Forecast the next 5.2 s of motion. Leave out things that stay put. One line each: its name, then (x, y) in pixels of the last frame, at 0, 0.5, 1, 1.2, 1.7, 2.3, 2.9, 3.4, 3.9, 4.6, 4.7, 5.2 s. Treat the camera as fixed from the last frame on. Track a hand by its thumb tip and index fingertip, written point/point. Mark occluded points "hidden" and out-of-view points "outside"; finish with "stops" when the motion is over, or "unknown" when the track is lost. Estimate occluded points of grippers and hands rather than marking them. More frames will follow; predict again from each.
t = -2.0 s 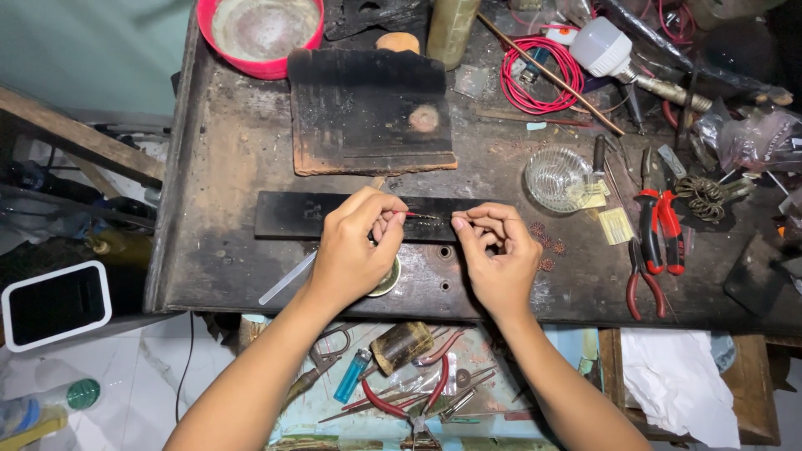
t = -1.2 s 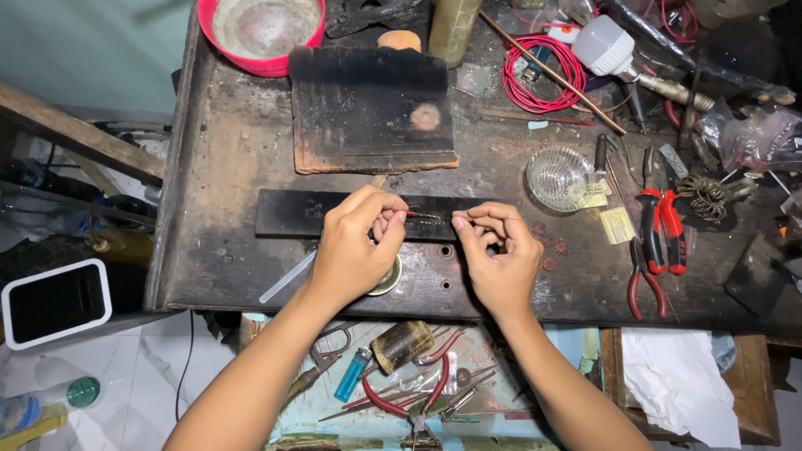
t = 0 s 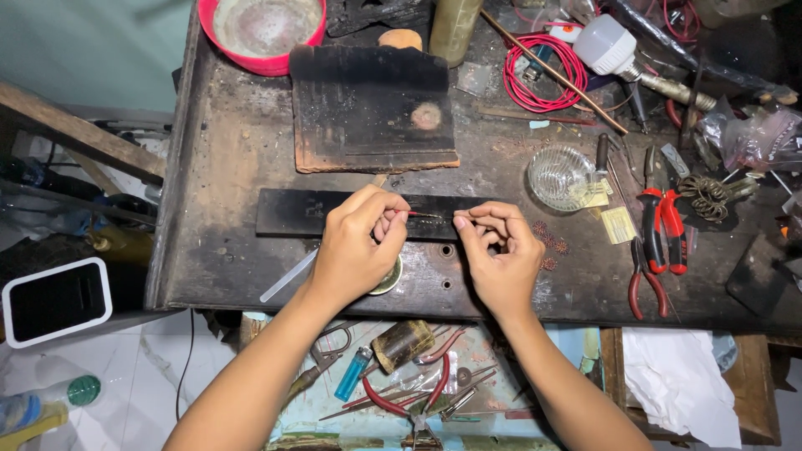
thin red-handled pick tool: (416, 214) (416, 215) (362, 251) (358, 264) (360, 268) (359, 271) (369, 249) (423, 212) stops
left hand: (400, 213)/(406, 212) (400, 213)/(406, 212) (354, 251)/(360, 249) (342, 264)/(347, 261) (344, 267)/(351, 263) (344, 270)/(352, 266) (356, 247)/(364, 247) (405, 212)/(411, 211) stops

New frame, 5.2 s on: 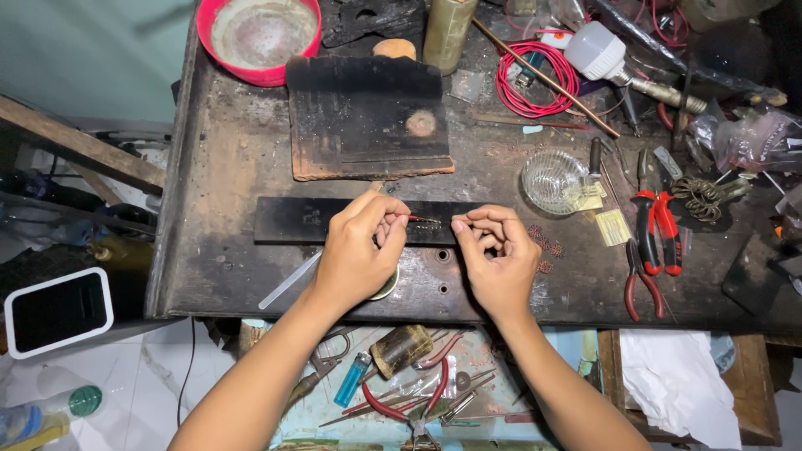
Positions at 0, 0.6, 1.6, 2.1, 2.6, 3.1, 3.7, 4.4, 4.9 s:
thin red-handled pick tool: (417, 218) (417, 218) (417, 217) (416, 217) (416, 217) (416, 217) (415, 217) (365, 244) (356, 276)
left hand: (400, 218)/(406, 216) (399, 217)/(405, 215) (400, 217)/(406, 216) (400, 216)/(405, 214) (399, 217)/(405, 215) (399, 215)/(405, 213) (402, 213)/(407, 212) (352, 243)/(360, 239) (343, 279)/(351, 273)
right hand: (457, 220)/(470, 218) (458, 220)/(471, 218) (456, 219)/(470, 218) (457, 220)/(470, 217) (458, 219)/(472, 217) (458, 219)/(472, 216) (459, 220)/(473, 217) (462, 223)/(478, 218) (461, 246)/(478, 239)

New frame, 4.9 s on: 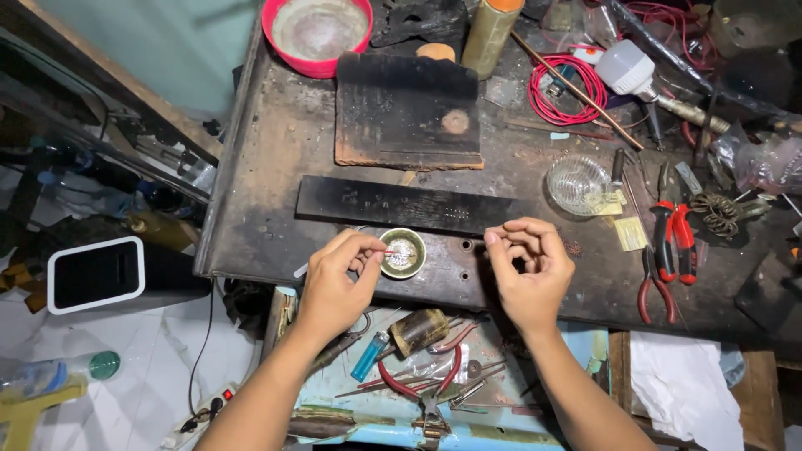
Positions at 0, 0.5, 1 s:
left hand: (378, 254)/(386, 249) (403, 272)/(380, 239) (420, 276)/(395, 227)
right hand: (489, 234)/(506, 228) (487, 246)/(502, 236) (543, 267)/(561, 257)

